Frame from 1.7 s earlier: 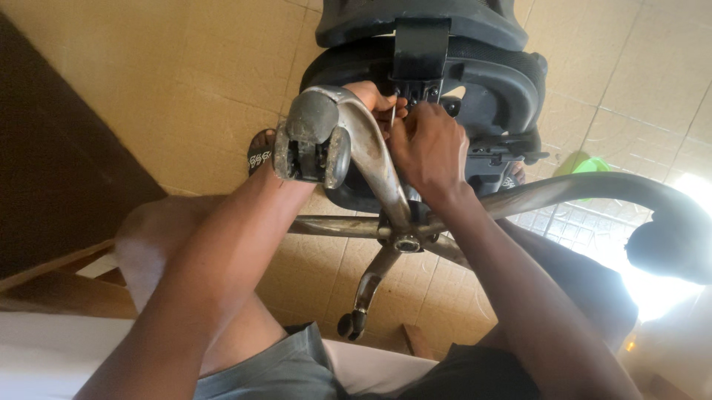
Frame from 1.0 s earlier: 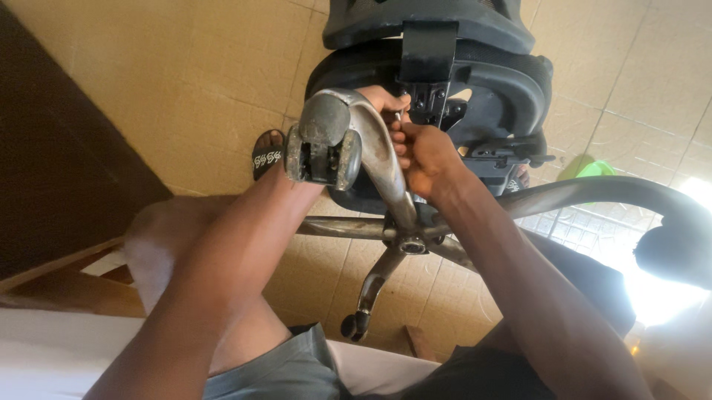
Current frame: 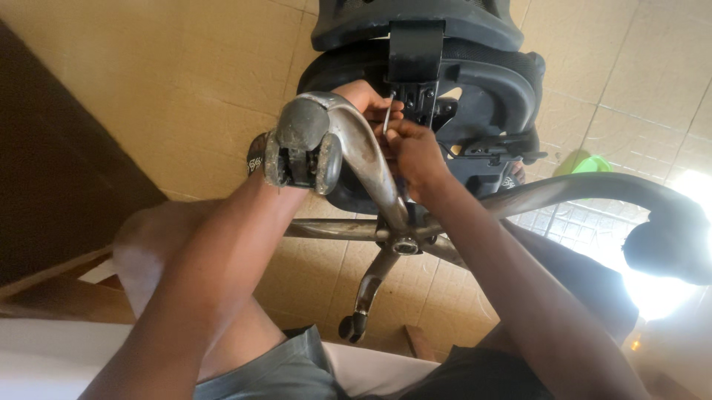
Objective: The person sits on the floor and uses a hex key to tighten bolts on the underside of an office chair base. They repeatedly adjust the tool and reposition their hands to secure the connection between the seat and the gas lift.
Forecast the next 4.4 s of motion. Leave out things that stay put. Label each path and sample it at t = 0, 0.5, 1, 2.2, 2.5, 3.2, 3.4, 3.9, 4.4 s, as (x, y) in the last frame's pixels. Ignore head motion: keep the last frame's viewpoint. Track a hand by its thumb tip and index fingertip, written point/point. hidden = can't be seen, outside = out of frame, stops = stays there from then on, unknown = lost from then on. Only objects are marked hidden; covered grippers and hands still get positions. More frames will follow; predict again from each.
right hand: (390, 129)/(379, 131) (381, 125)/(395, 125) (396, 125)/(389, 116) (386, 125)/(391, 120) (389, 124)/(390, 134) (395, 116)/(384, 111) (406, 106)/(393, 125) (403, 120)/(395, 112) (384, 125)/(402, 130)

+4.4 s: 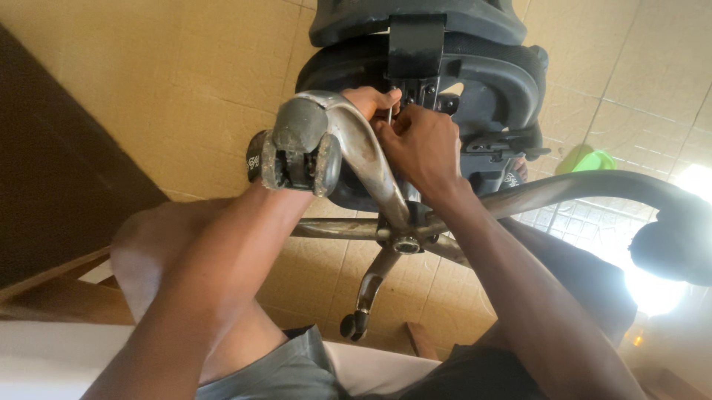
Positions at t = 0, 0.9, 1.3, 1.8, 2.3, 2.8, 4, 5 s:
silver L-shaped hex key: (389, 116) (393, 109) (390, 111) (389, 112) (389, 112) (388, 112) (390, 118) (410, 145)
left hand: (396, 93)/(392, 113) (389, 96)/(387, 113) (387, 95)/(394, 106) (379, 76)/(379, 78) (387, 47)/(383, 28) (387, 42)/(390, 33) (395, 59)/(395, 67) (410, 78)/(409, 82)
right hand: (383, 123)/(401, 128) (392, 114)/(383, 102) (382, 116)/(394, 123) (370, 114)/(395, 127) (382, 112)/(393, 129) (399, 125)/(384, 134) (377, 138)/(384, 157) (442, 65)/(468, 44)

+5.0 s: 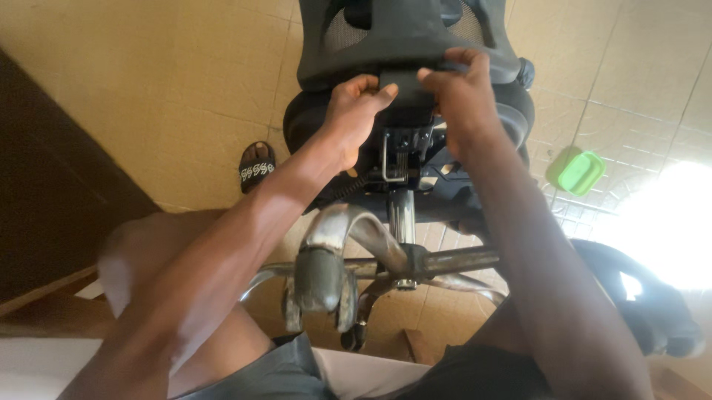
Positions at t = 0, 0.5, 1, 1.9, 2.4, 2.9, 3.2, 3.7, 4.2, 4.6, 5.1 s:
silver L-shaped hex key: (385, 159) (385, 159) (385, 159) (385, 159) (385, 159) (403, 152) (404, 153) (402, 149) (370, 152) (429, 158) (430, 153)
black office chair with chrome wheeled base: (404, 147) (408, 151) (416, 150) (418, 153) (415, 153) (420, 154) (423, 151) (421, 150) (418, 153) (417, 154) (402, 150)
left hand: (396, 88)/(395, 91) (400, 72)/(406, 97) (422, 77)/(434, 90) (380, 108)/(379, 37) (365, 86)/(378, 63) (370, 90)/(373, 64) (374, 86)/(377, 59) (401, 71)/(386, 58) (424, 58)/(388, 64) (425, 57)/(387, 47) (409, 49)/(381, 40)
right hand: (427, 74)/(452, 52) (423, 80)/(457, 61) (433, 85)/(464, 58) (441, 88)/(472, 71) (440, 100)/(458, 83) (396, 182)/(408, 179) (401, 157)/(406, 178) (401, 153)/(406, 172) (369, 151)/(374, 152) (431, 159)/(429, 159) (424, 190)/(430, 193)

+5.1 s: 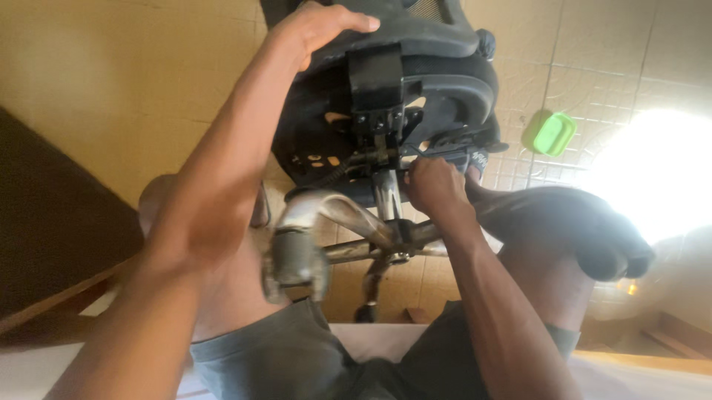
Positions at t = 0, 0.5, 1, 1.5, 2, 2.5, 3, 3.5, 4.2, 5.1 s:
silver L-shaped hex key: (408, 136) (408, 134) (411, 133) (412, 136) (407, 133) (411, 147) (411, 148) (410, 143) (408, 137) (401, 118)
black office chair with chrome wheeled base: (379, 131) (389, 136) (391, 141) (389, 136) (390, 139) (390, 138) (391, 136) (391, 133) (391, 133) (379, 121)
left hand: (375, 25)/(346, 17) (391, 39)/(349, 60) (397, 45)/(349, 62) (396, 43)/(349, 62) (397, 44)/(350, 65) (396, 43)/(351, 59) (396, 43)/(352, 64) (397, 37)/(349, 62) (398, 38)/(351, 60) (381, 14)/outside
right hand: (407, 169)/(413, 171) (407, 140)/(402, 144) (415, 137)/(404, 144) (412, 134)/(408, 136) (410, 127)/(397, 137) (407, 134)/(409, 148) (413, 141)/(404, 149) (413, 139)/(417, 124) (409, 126)/(410, 134) (404, 117)/(401, 117)

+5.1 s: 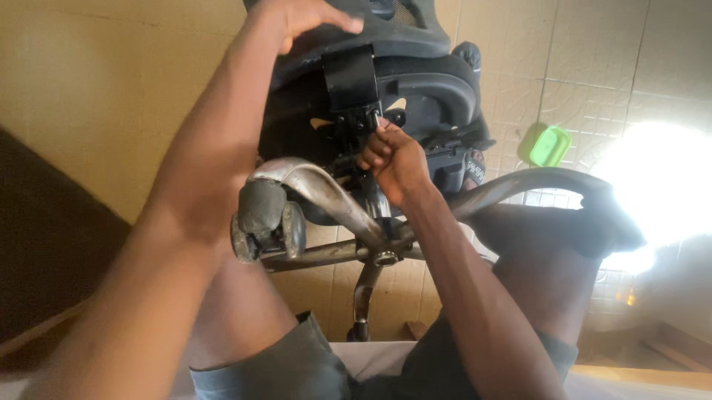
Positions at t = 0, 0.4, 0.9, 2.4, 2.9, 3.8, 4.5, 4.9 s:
silver L-shaped hex key: (378, 122) (369, 118) (379, 124) (392, 137) (393, 132) (392, 124) stops
left hand: (357, 24)/(328, 11) (358, 0)/(336, 1) (376, 13)/(324, 21) (382, 18)/(322, 11) (384, 16)/(320, 15) (385, 11)/(329, 11) stops
right hand: (382, 122)/(379, 122) (374, 122)/(366, 119) (383, 124)/(387, 138) (391, 157)/(393, 131) (403, 142)/(403, 148) (390, 144)/(397, 129) (398, 160)/(407, 119) (397, 156)/(410, 136)

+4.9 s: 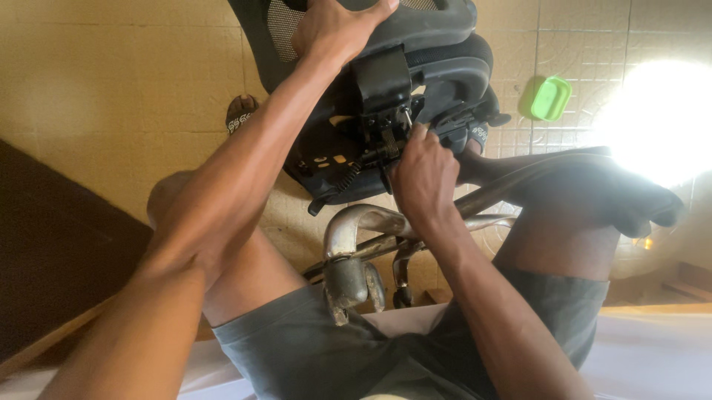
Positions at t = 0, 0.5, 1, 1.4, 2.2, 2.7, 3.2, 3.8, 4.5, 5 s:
silver L-shaped hex key: (409, 119) (401, 140) (388, 135) (392, 136) (392, 147) (391, 146) (391, 134) (389, 131) (389, 131) (372, 142)
left hand: (396, 6)/(330, 0) (394, 7)/(338, 10) (396, 7)/(328, 8) (394, 9)/(323, 13) (393, 9)/(320, 12) (393, 8)/(326, 21) (393, 8)/(328, 20) stops
right hand: (414, 155)/(425, 134) (405, 141)/(396, 147) (390, 143)/(388, 145) (389, 143)/(387, 143) (389, 139)/(381, 144) (393, 147)/(381, 138) (392, 140)/(395, 134) (391, 135)/(382, 142) (392, 136)/(393, 151) (376, 148)/(372, 159)

